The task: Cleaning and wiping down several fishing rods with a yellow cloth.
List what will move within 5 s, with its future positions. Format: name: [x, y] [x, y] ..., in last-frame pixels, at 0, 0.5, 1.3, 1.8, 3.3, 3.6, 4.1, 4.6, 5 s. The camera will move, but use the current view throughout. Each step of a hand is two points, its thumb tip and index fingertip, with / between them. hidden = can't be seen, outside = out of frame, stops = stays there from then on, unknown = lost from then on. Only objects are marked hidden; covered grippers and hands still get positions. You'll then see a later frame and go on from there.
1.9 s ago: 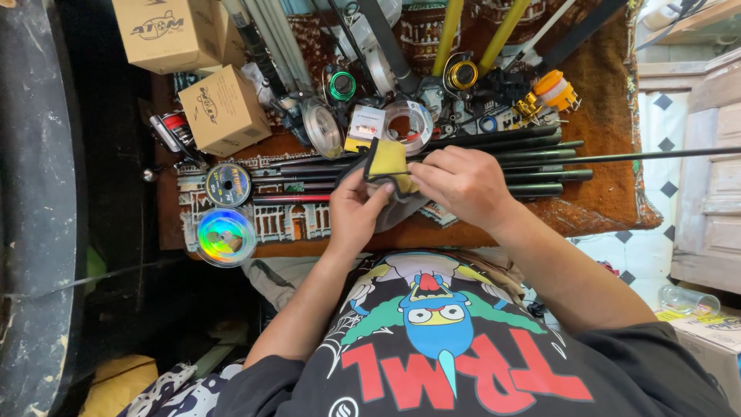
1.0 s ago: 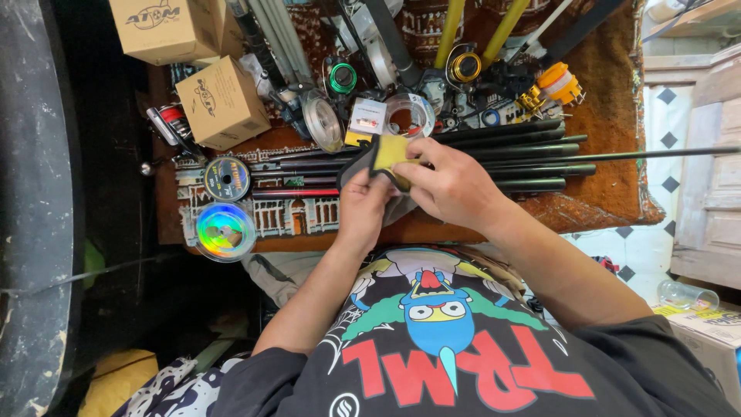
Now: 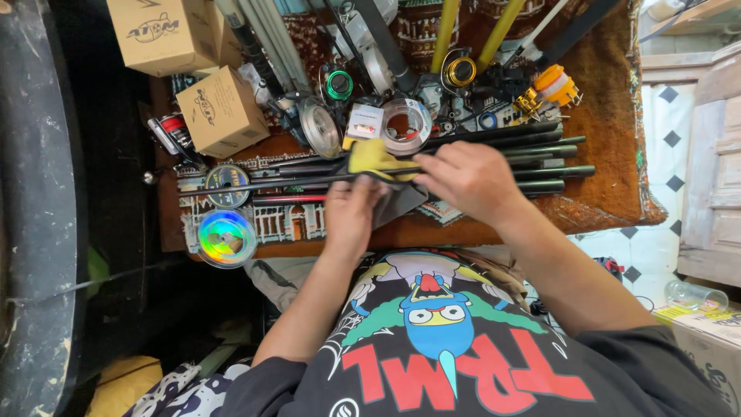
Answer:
thin black fishing rod section: [359, 176] [326, 184] [269, 191] [357, 172] [505, 140] [424, 176] [333, 184] [304, 190] [262, 190]
left hand: [366, 175]/[366, 171] [374, 182]/[372, 174] [425, 199]/[419, 184] [361, 172]/[358, 167] [352, 172]/[353, 170] [393, 181]/[394, 179] [394, 179]/[395, 177] [395, 180]/[395, 178] [424, 189]/[418, 179]
right hand: [416, 172]/[415, 158] [427, 179]/[430, 157] [434, 175]/[427, 179] [517, 138]/[521, 128] [496, 136]/[483, 136] [429, 173]/[419, 170] [462, 150]/[430, 161] [475, 146]/[453, 162] [443, 171]/[438, 185]

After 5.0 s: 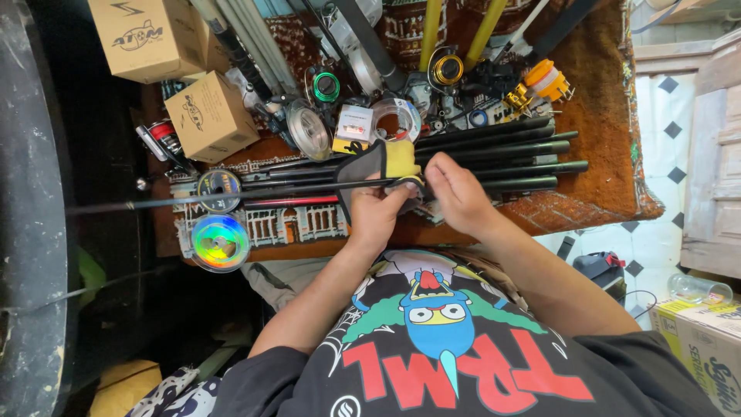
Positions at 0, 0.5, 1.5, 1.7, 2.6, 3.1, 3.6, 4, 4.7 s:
yellow and grey cloth: [380, 171] [372, 169] [360, 177] [370, 169] [378, 170] [364, 179] [364, 180] [369, 177] [361, 178]
thin black fishing rod section: [249, 193] [384, 165] [432, 153] [381, 175] [259, 189] [363, 163] [475, 139] [514, 130] [400, 152]
left hand: [413, 186]/[406, 177] [372, 169]/[366, 166] [344, 170]/[343, 171] [381, 175]/[379, 175] [407, 185]/[403, 180] [338, 169]/[337, 167] [335, 166]/[333, 167] [359, 170]/[358, 170] [332, 167]/[333, 168]
right hand: [430, 167]/[426, 182] [465, 142]/[443, 136] [494, 124]/[474, 138] [430, 157]/[413, 162] [414, 179]/[412, 189] [534, 118]/[522, 135] [506, 119]/[484, 127] [455, 144]/[445, 136] [507, 118]/[478, 121]

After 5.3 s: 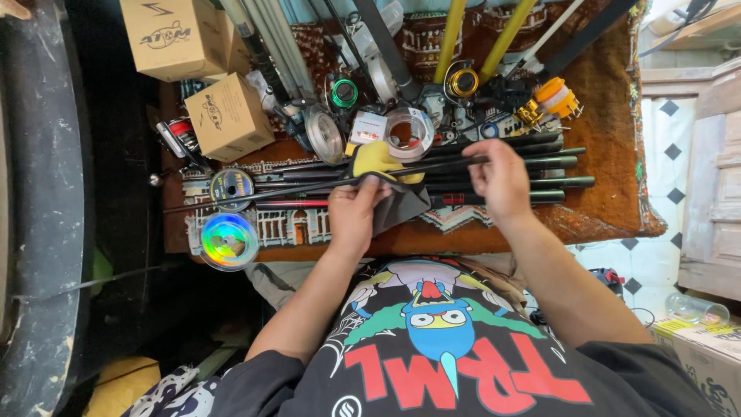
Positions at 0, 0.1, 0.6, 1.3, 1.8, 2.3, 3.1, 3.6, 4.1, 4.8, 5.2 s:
yellow and grey cloth: [383, 176] [385, 175] [388, 176] [379, 181] [383, 179] [389, 173] [389, 173] [389, 173] [399, 181] [427, 74] [429, 79]
thin black fishing rod section: [328, 185] [307, 195] [337, 186] [496, 148] [560, 143] [558, 148] [564, 161] [567, 171] [579, 182] [569, 182] [569, 180]
left hand: [375, 177]/[377, 178] [396, 182]/[395, 181] [393, 180]/[389, 174] [354, 168]/[350, 170] [367, 170]/[364, 168] [348, 200]/[333, 167] [383, 187]/[395, 181] [393, 189]/[410, 187] [404, 213]/[409, 159] [439, 132]/[385, 46] [407, 196]/[409, 182]
right hand: [493, 140]/[466, 147] [465, 154]/[447, 168] [494, 150]/[478, 171] [538, 123]/[510, 140] [485, 151]/[471, 144] [535, 142]/[518, 140] [477, 175]/[464, 173] [425, 191]/[415, 182] [471, 181]/[453, 172] [463, 187]/[451, 178] [467, 184]/[450, 178]

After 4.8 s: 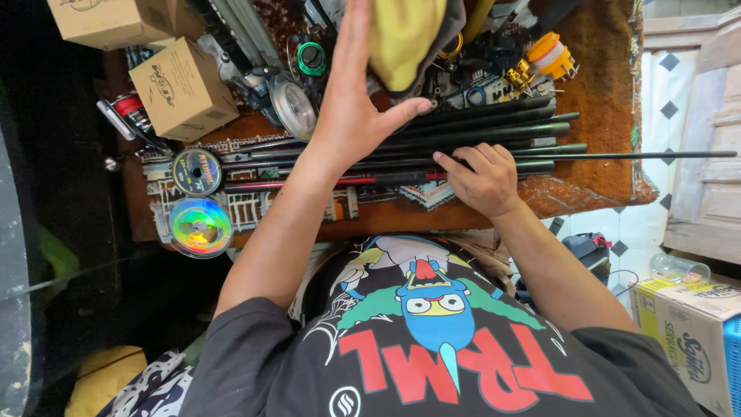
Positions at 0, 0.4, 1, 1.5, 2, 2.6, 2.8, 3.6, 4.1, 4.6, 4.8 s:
thin black fishing rod section: [562, 156] [561, 154] [550, 146] [545, 165] [552, 173] [559, 175] [558, 176] [547, 171] [550, 165] [555, 138] [553, 138]
thicker black fishing rod section: [408, 139] [408, 139] [408, 139] [408, 139] [406, 137] [411, 138] [410, 140] [405, 137] [421, 139] [390, 136] [366, 145]
left hand: [424, 104]/[361, 3] [391, 174]/[393, 159] [377, 170]/[364, 139] [379, 174]/[368, 152] [370, 155]/[368, 148] [394, 172]/[372, 150] [394, 172]/[373, 151] [388, 159]/[375, 155] [371, 162]/[363, 160] [364, 181]/[363, 177] [376, 175]/[372, 158]
right hand: [450, 163]/[438, 154] [454, 159]/[436, 154] [460, 139]/[442, 130] [462, 144]/[442, 133] [460, 143]/[441, 129] [462, 145]/[441, 132] [461, 147]/[441, 133] [462, 148]/[440, 133] [459, 157]/[436, 148] [444, 135]/[432, 135] [423, 137]/[412, 137]

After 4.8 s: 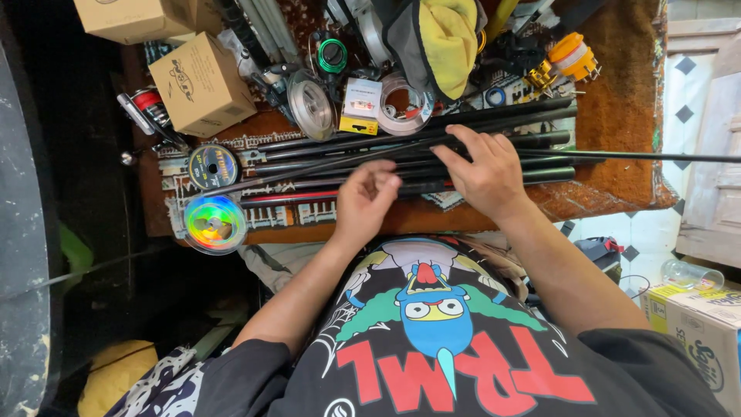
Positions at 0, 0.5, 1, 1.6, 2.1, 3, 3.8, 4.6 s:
yellow and grey cloth: [435, 44] [435, 44] [435, 44] [435, 44] [435, 44] [435, 44] [417, 160] [458, 150]
thin black fishing rod section: [585, 154] [599, 158] [606, 165] [598, 157] [585, 146] [521, 148] [546, 124] [545, 136]
thicker black fishing rod section: [388, 153] [350, 153] [308, 172] [279, 182] [280, 178] [262, 198] [256, 192] [261, 187]
left hand: [396, 182]/[393, 165] [338, 154]/[353, 148] [355, 153]/[369, 151] [369, 159]/[381, 154] [362, 155]/[374, 155] [390, 172]/[402, 164] [383, 169]/[382, 156] [386, 160]/[395, 152]
right hand: [447, 147]/[436, 146] [471, 136]/[460, 138] [463, 155]/[448, 151] [459, 165]/[435, 159] [468, 152]/[443, 145] [449, 83]/[482, 12] [477, 187]/[499, 130] [463, 137]/[470, 138]

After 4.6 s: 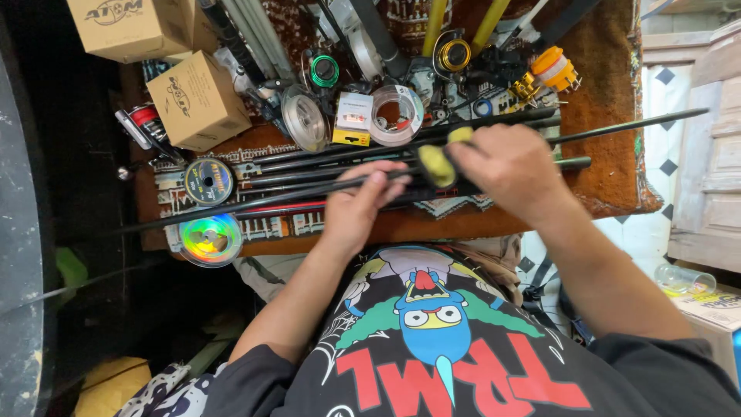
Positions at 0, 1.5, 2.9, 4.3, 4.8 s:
yellow and grey cloth: [449, 160] [440, 182] [445, 170] [444, 173] [438, 162]
thin black fishing rod section: [533, 144] [398, 189] hidden hidden hidden
thicker black fishing rod section: [261, 203] [263, 206] [296, 190] [303, 198] [289, 201]
left hand: [381, 172]/[390, 165] [407, 188]/[414, 179] [389, 176]/[396, 172] [395, 181]/[393, 187] [453, 211]/[448, 199]
right hand: [454, 148]/[461, 149] [446, 184]/[435, 164] [458, 170]/[450, 157] [459, 159]/[457, 154] [452, 163]/[451, 155]

